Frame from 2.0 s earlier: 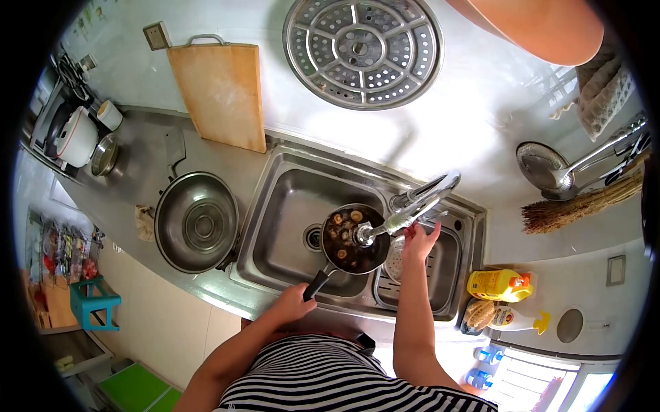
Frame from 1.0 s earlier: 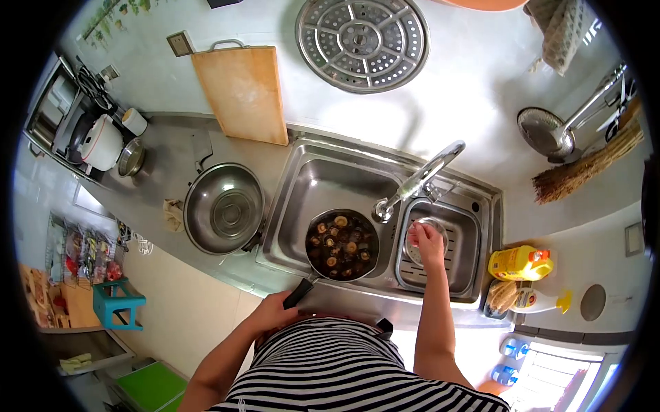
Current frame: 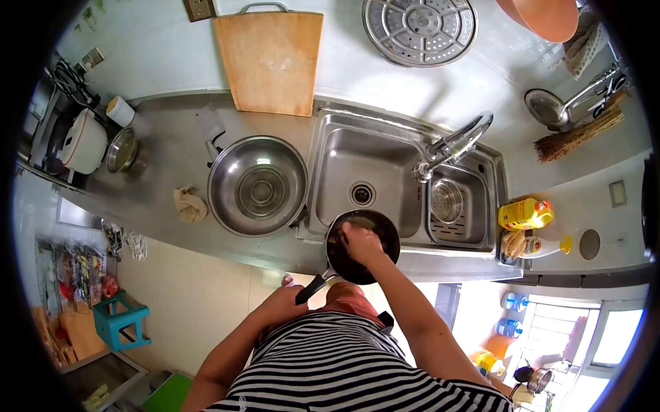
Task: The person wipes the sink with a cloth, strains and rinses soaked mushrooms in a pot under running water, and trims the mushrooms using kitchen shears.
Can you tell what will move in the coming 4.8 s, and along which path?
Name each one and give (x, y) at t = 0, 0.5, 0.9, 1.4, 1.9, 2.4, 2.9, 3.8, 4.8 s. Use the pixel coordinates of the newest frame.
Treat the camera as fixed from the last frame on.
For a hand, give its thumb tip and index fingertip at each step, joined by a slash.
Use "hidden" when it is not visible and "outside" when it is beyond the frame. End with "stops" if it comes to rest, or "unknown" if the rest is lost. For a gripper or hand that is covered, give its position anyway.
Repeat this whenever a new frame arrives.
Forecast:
soaked brown mushroom: hidden hidden hidden hidden (357, 242) (358, 243) (357, 242) (357, 250) (363, 257)
left hand: (308, 307)/(302, 303) (304, 305)/(301, 299) (305, 304)/(300, 286) (328, 277)/(326, 258) (360, 253)/(358, 239) (353, 251)/(354, 237) (351, 250)/(350, 239) (353, 252)/(353, 243) (361, 252)/(358, 249)
right hand: (342, 242)/(345, 229) (346, 269)/(344, 242) (353, 248)/(358, 223) (347, 252)/(349, 240) (363, 256)/(362, 226) (365, 249)/(362, 233) (365, 249)/(365, 235) (363, 253)/(367, 246) (372, 259)/(373, 251)

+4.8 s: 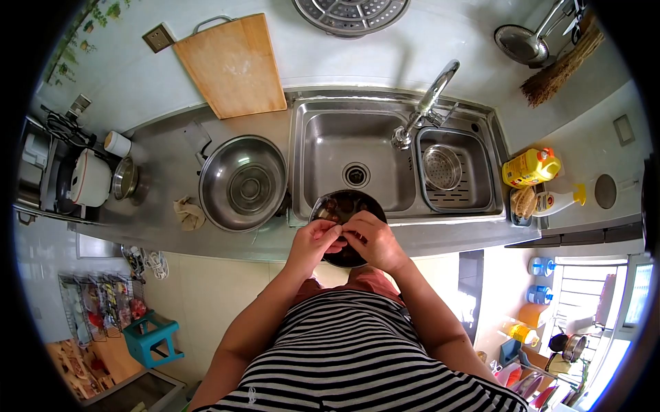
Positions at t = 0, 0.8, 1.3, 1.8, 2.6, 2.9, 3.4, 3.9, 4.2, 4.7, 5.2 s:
soaked brown mushroom: (341, 233) (343, 224) (345, 225) (345, 222) (344, 226) (344, 221) (341, 220) (346, 220) stops
left hand: (338, 228)/(339, 227) (340, 226)/(341, 216) (341, 225)/(344, 214) (342, 226)/(346, 214) (341, 231)/(347, 213) (338, 230)/(337, 222) (337, 229)/(333, 220) (339, 226)/(341, 216) stops
right hand: (350, 234)/(348, 225) (351, 232)/(350, 219) (352, 227)/(351, 217) (351, 225)/(351, 217) (349, 225)/(344, 223) (349, 219)/(347, 218) (345, 227)/(346, 220) (349, 224)/(351, 219) (351, 222)/(351, 218) (350, 218)/(349, 210) (348, 222)/(348, 213)

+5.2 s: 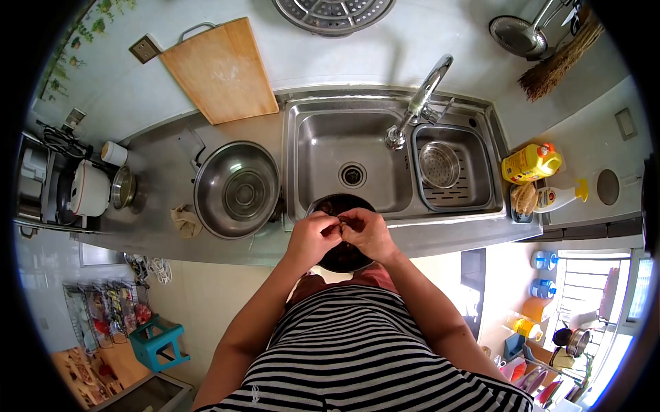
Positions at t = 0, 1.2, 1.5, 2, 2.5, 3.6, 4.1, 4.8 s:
left hand: (338, 231)/(337, 221) (337, 226)/(338, 222) (333, 230)/(333, 222) (317, 240)/(314, 227) (315, 242)/(314, 229) (322, 239)/(315, 224) (319, 238)/(317, 220) (321, 235)/(320, 219)
right hand: (340, 228)/(341, 218) (345, 223)/(339, 214) (340, 227)/(334, 219) (336, 253)/(330, 224) (345, 247)/(336, 230) (330, 233)/(321, 219) (329, 238)/(325, 220) (329, 234)/(328, 218)

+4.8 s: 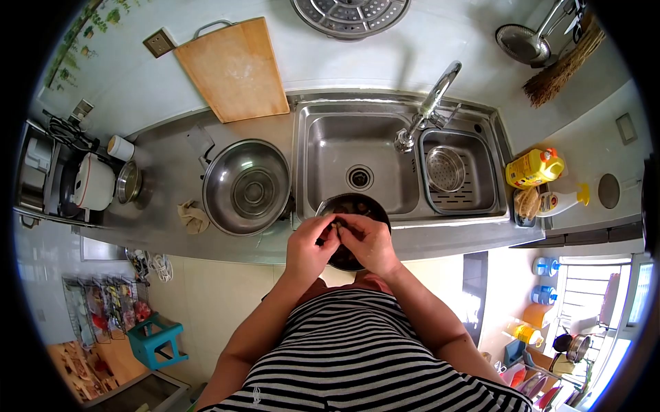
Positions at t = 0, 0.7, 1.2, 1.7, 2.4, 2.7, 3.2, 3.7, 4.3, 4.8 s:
soaked brown mushroom: (336, 226) (338, 223) (343, 224) (341, 223) (338, 223) (338, 222) (338, 220) (340, 226) (338, 233) (315, 230)
left hand: (333, 231)/(333, 216) (334, 227)/(336, 212) (337, 226)/(341, 212) (337, 229)/(337, 209) (334, 228)/(333, 210) (335, 226)/(336, 211) (333, 224)/(332, 208) (337, 228)/(337, 212) (339, 243)/(347, 218) (317, 237)/(318, 220)
right hand: (341, 231)/(340, 215) (344, 227)/(341, 214) (351, 225)/(345, 214) (348, 226)/(342, 215) (344, 227)/(341, 215) (346, 229)/(346, 217) (345, 225)/(348, 219) (345, 229)/(351, 218) (346, 241)/(347, 229) (347, 228)/(348, 225)

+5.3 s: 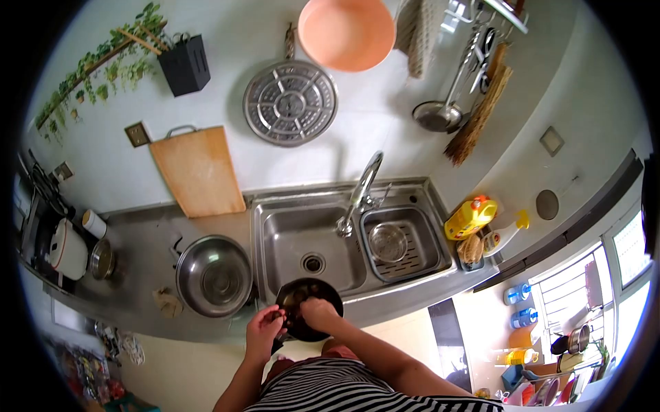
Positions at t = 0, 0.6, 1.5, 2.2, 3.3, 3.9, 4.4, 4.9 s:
black and white kitchen shears: (482, 64) (482, 64) (490, 51) (326, 272) (303, 291) (344, 292) (330, 313) (334, 312)
soaked brown mushroom: (276, 315) (290, 307) hidden hidden hidden (292, 306) (291, 300) (298, 298)
left hand: (280, 320)/(278, 308) (296, 308)/(296, 298) (297, 301)/(296, 293) (320, 311)/(309, 294) (302, 320)/(297, 311) (299, 316)/(294, 290) (294, 306)/(293, 291) (297, 306)/(301, 300)
right hand: (304, 313)/(305, 312) (427, 177)/(424, 169) (483, 57)/(494, 54) (330, 268)/(326, 260) (308, 321)/(319, 306) (347, 308)/(334, 299) (344, 329)/(351, 308) (350, 327)/(358, 313)

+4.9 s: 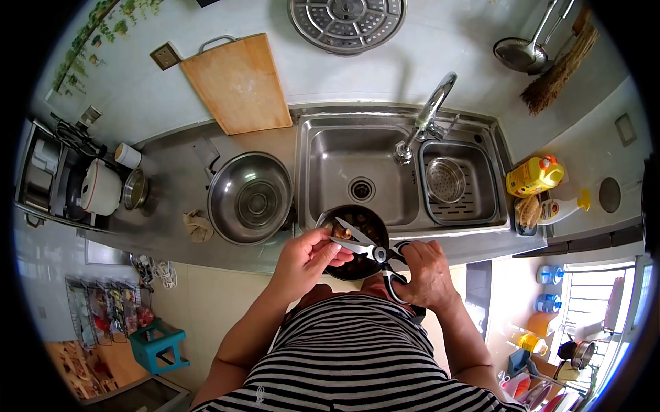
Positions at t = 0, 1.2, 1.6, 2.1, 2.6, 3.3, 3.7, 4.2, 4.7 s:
black and white kitchen shears: (378, 253) (384, 253) (382, 247) (379, 240) (374, 235) (372, 234) (371, 234) (399, 220) (395, 213)
soaked brown mushroom: (340, 233) (357, 226) (357, 222) (359, 222) (356, 219) (355, 218) (355, 222) (363, 227) (357, 234)
left hand: (338, 243)/(343, 235) (350, 226)/(358, 235) (353, 219)/(357, 229) (356, 223)/(361, 231) (352, 214)/(357, 222) (351, 214)/(356, 223) (350, 214)/(354, 222) (359, 226)/(363, 232) (359, 238)/(360, 235)
right hand: (394, 276)/(407, 260) (398, 281)/(411, 270) (393, 275)/(405, 269) (389, 265)/(403, 254) (383, 262)/(395, 254) (380, 260)/(394, 251) (379, 260)/(392, 256) (386, 245)/(390, 241) (378, 241)/(381, 235)

